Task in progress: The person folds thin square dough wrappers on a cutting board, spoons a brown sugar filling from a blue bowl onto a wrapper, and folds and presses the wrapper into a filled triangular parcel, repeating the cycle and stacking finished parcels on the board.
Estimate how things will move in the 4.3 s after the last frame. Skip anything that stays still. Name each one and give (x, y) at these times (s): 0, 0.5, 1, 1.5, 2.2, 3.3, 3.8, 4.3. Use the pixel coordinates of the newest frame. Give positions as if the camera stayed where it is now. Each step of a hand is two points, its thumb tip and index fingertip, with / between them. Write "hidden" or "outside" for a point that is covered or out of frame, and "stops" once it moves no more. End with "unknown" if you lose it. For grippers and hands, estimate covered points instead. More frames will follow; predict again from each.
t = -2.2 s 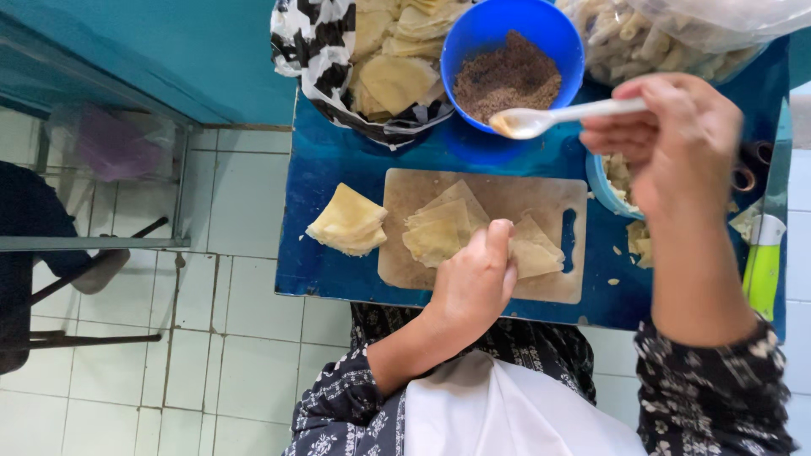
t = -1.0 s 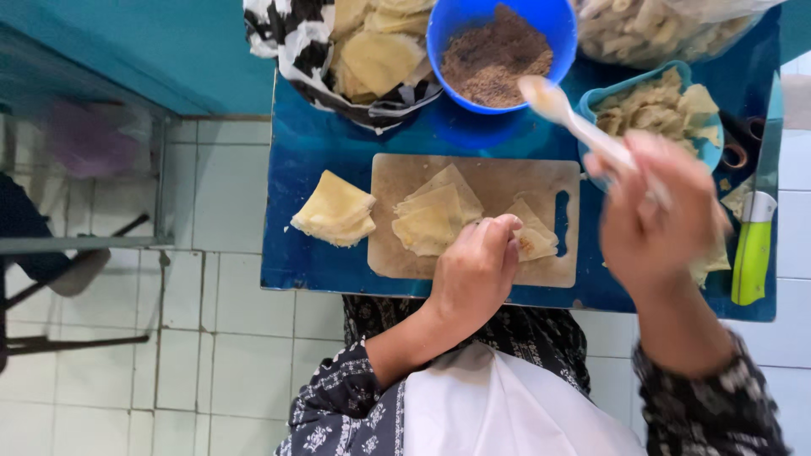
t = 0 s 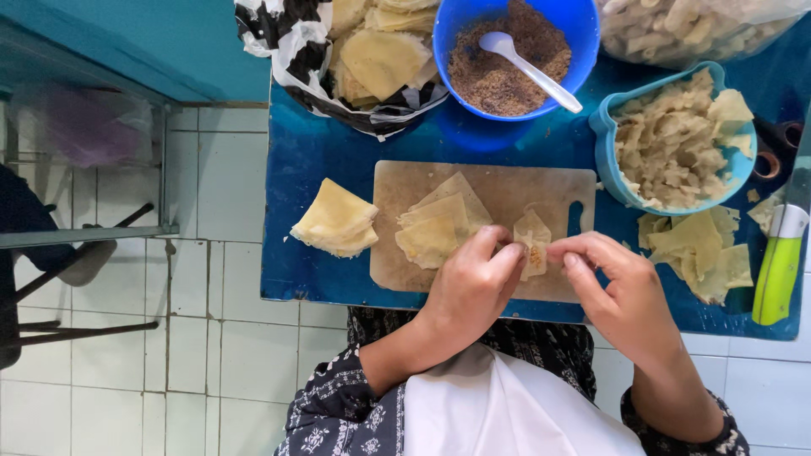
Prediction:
thin dough wrapper: (532, 244) (529, 241) (533, 237) (532, 233) (533, 227) (535, 224) (534, 220) (562, 152)
left hand: (519, 263)/(521, 251) (511, 273)/(527, 251) (511, 280)/(523, 259) (507, 273)/(519, 253) (516, 259)/(529, 243) (515, 247)/(529, 221) (517, 246)/(518, 204) (405, 225)/(368, 179)
right hand: (565, 262)/(555, 252) (546, 266)/(546, 256) (544, 259)/(553, 254) (543, 261)/(543, 249) (537, 257)/(539, 240) (544, 246)/(541, 226) (540, 241)/(535, 217) (568, 166)/(572, 153)

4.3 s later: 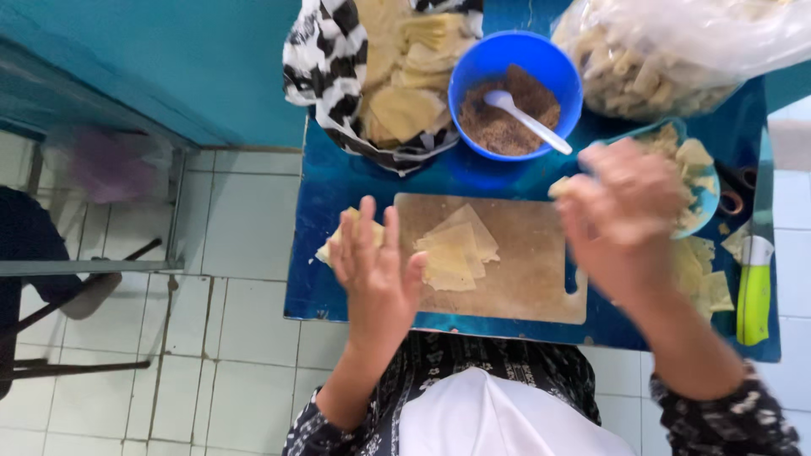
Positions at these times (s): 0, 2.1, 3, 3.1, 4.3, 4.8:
small bunch of dough wrappers: hidden hidden (349, 241) (353, 232) (475, 293) (460, 308)
left hand: (422, 251)/(391, 210) (425, 269)/(417, 242) (337, 244)/(319, 231) (352, 247)/(333, 240) (478, 309)/(487, 287) (477, 314)/(473, 306)
right hand: (566, 201)/(569, 189) (624, 76)/(632, 48) (368, 243)/(367, 228) (362, 226)/(365, 219) (500, 315)/(503, 299) (491, 330)/(499, 314)

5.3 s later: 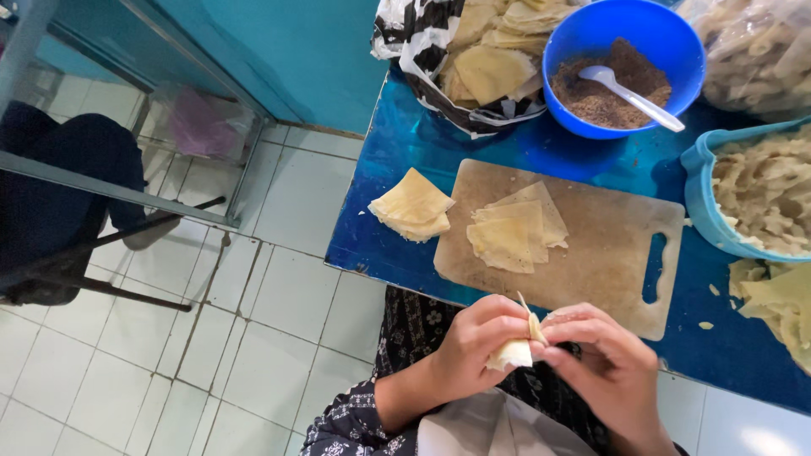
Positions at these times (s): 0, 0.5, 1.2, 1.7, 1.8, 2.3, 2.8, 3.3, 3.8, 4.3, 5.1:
small bunch of dough wrappers: (520, 342) (454, 319) (476, 325) (449, 252) (426, 250) (442, 268) (428, 270) (395, 258) (455, 291) (459, 293) (454, 302)
left hand: (535, 355)/(533, 331) (471, 316)/(462, 304) (481, 331)/(489, 321) (471, 257)/(455, 233) (456, 253)/(445, 233) (464, 270)/(476, 241) (464, 274)/(450, 234) (389, 252)/(425, 219) (416, 287)/(480, 232) (463, 289)/(478, 237) (458, 316)/(476, 299)
right hand: (543, 353)/(548, 333) (665, 321)/(654, 307) (521, 327)/(513, 315) (502, 272)/(508, 259) (504, 274)/(504, 264) (505, 303)/(507, 290) (514, 271)/(526, 243) (499, 259)/(495, 246) (464, 306)/(472, 289) (494, 293)/(488, 282) (474, 345)/(464, 327)

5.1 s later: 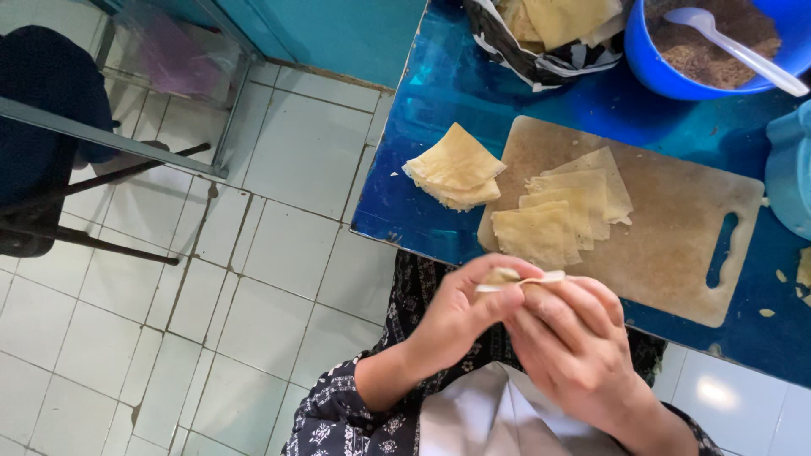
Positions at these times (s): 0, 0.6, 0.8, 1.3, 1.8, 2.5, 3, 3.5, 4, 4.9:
small bunch of dough wrappers: (513, 279) (522, 262) (520, 241) (555, 228) stops
left hand: (510, 293)/(527, 273) (521, 258)/(519, 243) (525, 241)/(516, 231) (457, 154)/(453, 123) (503, 161)/(497, 110) (484, 180)/(482, 144) (531, 255)/(533, 241) stops
right hand: (529, 325)/(524, 307) (557, 266)/(564, 260) (553, 252)/(562, 239) (555, 252)/(561, 243) outside outside (603, 268)/(553, 221) (664, 221)/(605, 176) (650, 235)/(588, 188) (614, 257)/(562, 208)

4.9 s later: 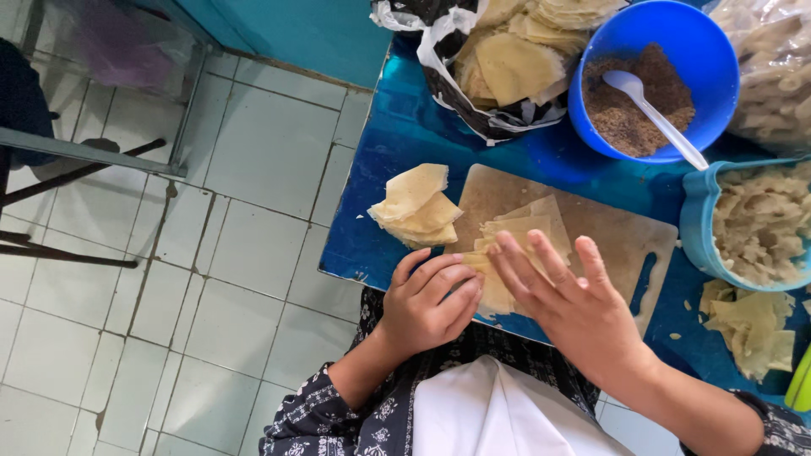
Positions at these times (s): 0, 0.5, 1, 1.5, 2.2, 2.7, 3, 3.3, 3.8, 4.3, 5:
thin dough wrapper: hidden hidden hidden hidden hidden hidden hidden hidden hidden (480, 282) (561, 294)
left hand: (475, 288)/(479, 279) (475, 288)/(478, 282) (473, 289)/(477, 282) (473, 288)/(475, 281) (467, 290)/(470, 284) (465, 292)/(468, 286) (463, 293)/(467, 286) (459, 296)/(465, 286) (462, 302)/(469, 286) (456, 272)/(458, 261) (452, 264)/(458, 252)
right hand: (546, 290)/(503, 250) (573, 266)/(535, 222) (696, 285)/(737, 221) (574, 249)/(530, 211) (774, 344)/(777, 293) (783, 377)/(776, 334) outside outside/(806, 279) (708, 339)/(713, 332) (495, 315)/(489, 297) (602, 330)/(591, 310)

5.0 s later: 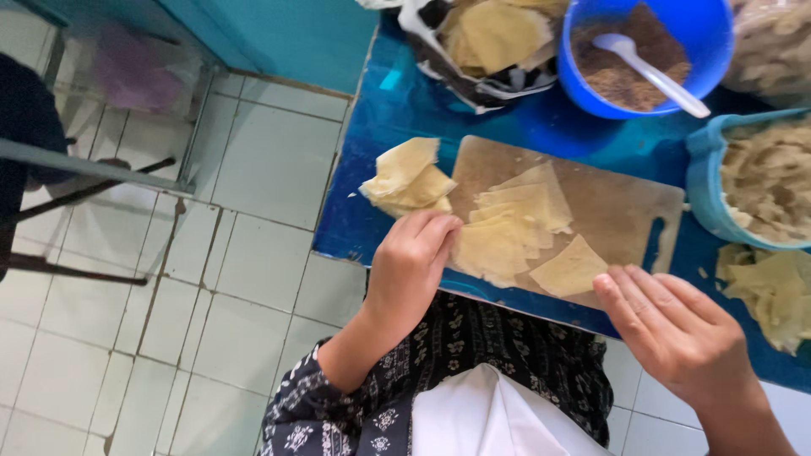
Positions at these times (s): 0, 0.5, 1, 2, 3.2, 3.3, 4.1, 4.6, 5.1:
white plastic spoon: (650, 73) (650, 73) (638, 51) (659, 62) (639, 100) (641, 103) (630, 93) (703, 196) (626, 306)
thin dough wrapper: (569, 270) (569, 270) (569, 270) (583, 266) (593, 271) (611, 274) (600, 259) (585, 264) (585, 266)
left hand: (451, 235)/(456, 221) (445, 236)/(448, 218) (550, 285)/(539, 271) (568, 269)/(569, 258) (579, 277)/(574, 272) (603, 279)/(604, 271) (588, 254)/(578, 254) (563, 259)/(556, 251) (564, 263)/(564, 255)
right hand: (616, 298)/(602, 274) (647, 284)/(658, 252) (659, 78)/(658, 63) (726, 22)/(698, 40) (657, 159)/(687, 115) (671, 143)/(721, 107) (663, 82)/(647, 81) (800, 205)/(765, 205) (662, 363)/(665, 347)

